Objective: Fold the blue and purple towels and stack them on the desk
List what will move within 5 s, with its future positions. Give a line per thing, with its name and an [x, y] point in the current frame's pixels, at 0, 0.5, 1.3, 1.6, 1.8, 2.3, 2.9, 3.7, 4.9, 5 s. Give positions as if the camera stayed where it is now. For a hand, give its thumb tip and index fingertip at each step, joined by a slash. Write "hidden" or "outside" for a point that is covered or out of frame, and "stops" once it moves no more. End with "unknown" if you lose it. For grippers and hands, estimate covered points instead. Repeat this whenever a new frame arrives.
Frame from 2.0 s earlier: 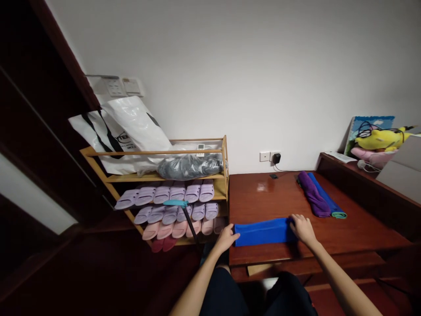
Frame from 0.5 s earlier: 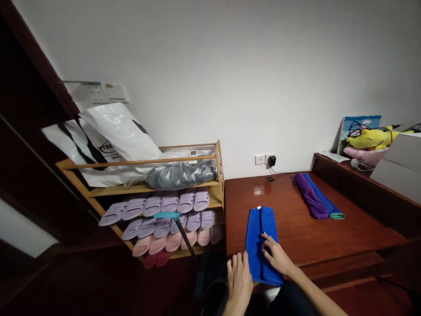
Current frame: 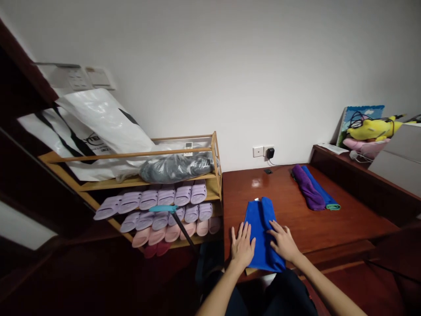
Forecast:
blue towel with white tag: [263, 235] [259, 236] [259, 231] [258, 232] [264, 234] [270, 231] [267, 233] [270, 233] [277, 233] [276, 233]
left hand: [254, 239]/[251, 225] [240, 247]/[239, 232] [238, 246]/[240, 230] [238, 248]/[239, 232] [239, 247]/[239, 231] [266, 239]/[268, 222] [258, 238]/[255, 224] [245, 244]/[245, 228] [239, 244]/[239, 234] [238, 244]/[239, 235]
right hand: [273, 242]/[266, 233] [311, 211]/[314, 204] [273, 209]/[273, 197] [244, 243]/[245, 225] [271, 233]/[270, 221] [265, 229]/[265, 217] [301, 236]/[293, 224] [266, 241]/[264, 225] [275, 236]/[273, 223] [281, 231]/[279, 220]

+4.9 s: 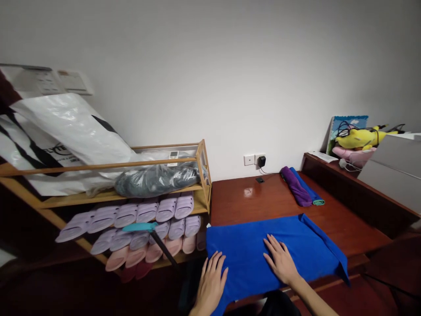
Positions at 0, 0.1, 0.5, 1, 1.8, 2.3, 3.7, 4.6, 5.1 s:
blue towel with white tag: [268, 253] [267, 252] [271, 253] [272, 251] [274, 242] [273, 236] [280, 243] [276, 243] [274, 240]
left hand: [225, 269]/[227, 256] [225, 268]/[226, 257] [224, 267]/[226, 259] [229, 263]/[229, 253] [230, 231]/[225, 220] [231, 228]/[227, 218] unknown
right hand: [266, 255]/[264, 240] [272, 250]/[271, 236] [325, 238]/[327, 228] [291, 236]/[294, 224] [304, 215]/[302, 207] [302, 213]/[303, 205] [323, 260]/[314, 247] unknown

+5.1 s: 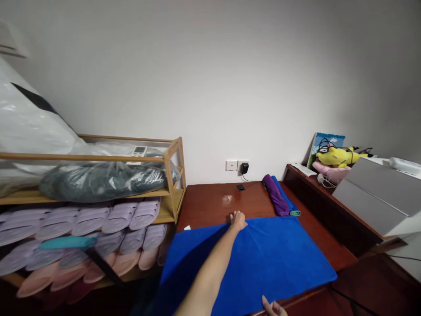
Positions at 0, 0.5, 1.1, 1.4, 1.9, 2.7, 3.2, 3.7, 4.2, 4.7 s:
blue towel with white tag: [247, 262] [246, 271] [214, 279] [195, 268] [201, 289] [202, 262] outside outside [207, 293] [213, 271]
left hand: [250, 219]/[247, 215] [237, 209]/[233, 212] [167, 204]/[170, 203] [129, 200]/[137, 201] [128, 214]/[132, 207] [135, 223]/[143, 208] outside [109, 281]/[111, 275] [175, 233]/[165, 236] [183, 222]/[181, 220]

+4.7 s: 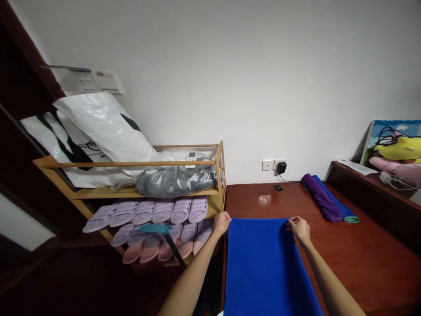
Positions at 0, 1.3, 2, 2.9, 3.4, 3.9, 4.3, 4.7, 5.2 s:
blue towel with white tag: [266, 266] [263, 259] [266, 263] [263, 239] [262, 226] [255, 208] stops
left hand: [231, 216]/[229, 214] [251, 255]/[249, 237] [245, 290]/[246, 266] [259, 269]/[255, 248] [252, 262]/[253, 243] unknown
right hand: [290, 220]/[289, 221] [270, 254]/[273, 236] [285, 294]/[285, 268] [270, 262]/[269, 243] [272, 261]/[276, 242] [262, 229]/[266, 217] [261, 225]/[265, 214] [269, 229]/[273, 220] [271, 234]/[274, 221]

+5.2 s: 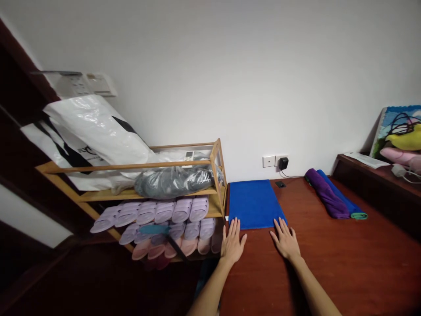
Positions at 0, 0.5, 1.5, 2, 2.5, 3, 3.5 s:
purple towel: [328, 195] [328, 195] [321, 239] [292, 284] [277, 292] [272, 295] [266, 287]
left hand: [245, 235]/[241, 220] [244, 238]/[244, 223] [243, 241]/[244, 229] outside/[300, 292] [235, 277]/[245, 258] [261, 307]/[264, 300] [262, 314]/[270, 301]
right hand: [272, 232]/[276, 219] [320, 227]/[322, 221] [314, 249]/[322, 250] [307, 281]/[297, 264] [306, 303]/[293, 269] [285, 296]/[277, 288] [278, 288]/[275, 283]

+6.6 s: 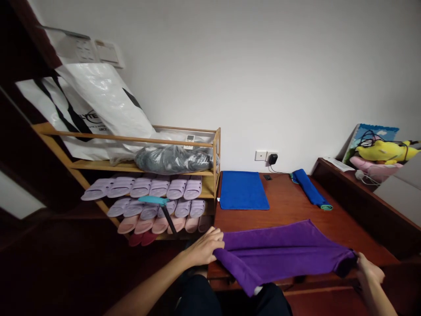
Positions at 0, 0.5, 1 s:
left hand: [220, 253]/[219, 255] [211, 246]/[211, 252] [200, 248]/[205, 249]

